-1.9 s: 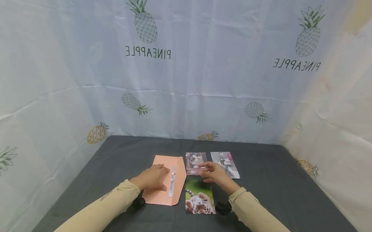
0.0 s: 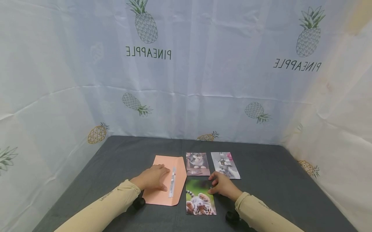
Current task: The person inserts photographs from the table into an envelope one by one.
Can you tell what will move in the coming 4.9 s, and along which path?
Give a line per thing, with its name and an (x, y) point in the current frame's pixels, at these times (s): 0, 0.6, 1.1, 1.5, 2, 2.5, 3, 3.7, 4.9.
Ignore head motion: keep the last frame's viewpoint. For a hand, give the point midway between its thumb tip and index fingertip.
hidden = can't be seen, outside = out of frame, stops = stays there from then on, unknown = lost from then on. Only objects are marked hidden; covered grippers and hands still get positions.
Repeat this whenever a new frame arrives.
tiger photo with green background: (200, 197) (200, 197) (205, 195) (205, 190) (200, 181) (192, 178) (190, 176) (188, 176) (183, 180)
right hand: (210, 190) (210, 189) (213, 185) (213, 178) (211, 170) (202, 167) (198, 165) (195, 164) (188, 169)

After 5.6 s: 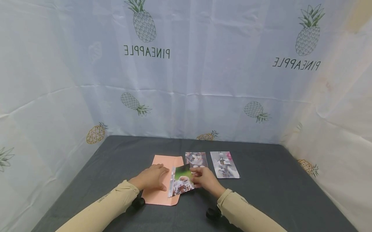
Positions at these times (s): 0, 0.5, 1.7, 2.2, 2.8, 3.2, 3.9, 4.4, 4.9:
tiger photo with green background: (183, 180) (180, 181) (177, 181) (175, 181) (174, 181) hidden hidden hidden hidden
right hand: (190, 177) (186, 179) (177, 183) (175, 183) (174, 183) stops

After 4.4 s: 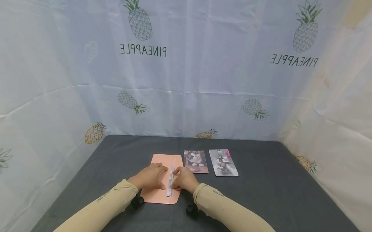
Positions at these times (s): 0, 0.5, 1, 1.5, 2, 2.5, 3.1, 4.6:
gray photo with pink corner: (223, 162) (223, 162) (223, 162) (223, 162) (223, 162) (222, 162) (222, 162) (208, 157)
right hand: (171, 185) (171, 182) (181, 168) (219, 158) (235, 163) (232, 166) (232, 167) (215, 158)

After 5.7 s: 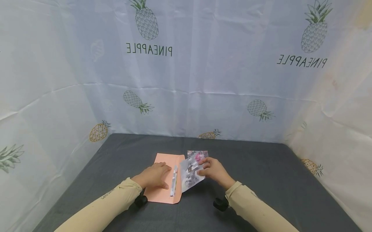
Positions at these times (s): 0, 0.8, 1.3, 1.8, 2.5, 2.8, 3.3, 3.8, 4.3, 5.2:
gray photo with pink corner: (193, 171) (190, 173) (188, 175) (186, 176) (184, 177) (183, 177) stops
right hand: (198, 171) (195, 172) (192, 174) (190, 175) (189, 176) (192, 174) (191, 175) (189, 176) stops

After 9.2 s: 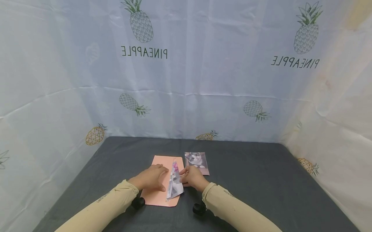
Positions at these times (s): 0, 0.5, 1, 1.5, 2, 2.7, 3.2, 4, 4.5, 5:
right hand: (179, 181) (177, 183) (177, 183) (174, 183) (174, 184) (173, 185) (173, 185) (173, 186) stops

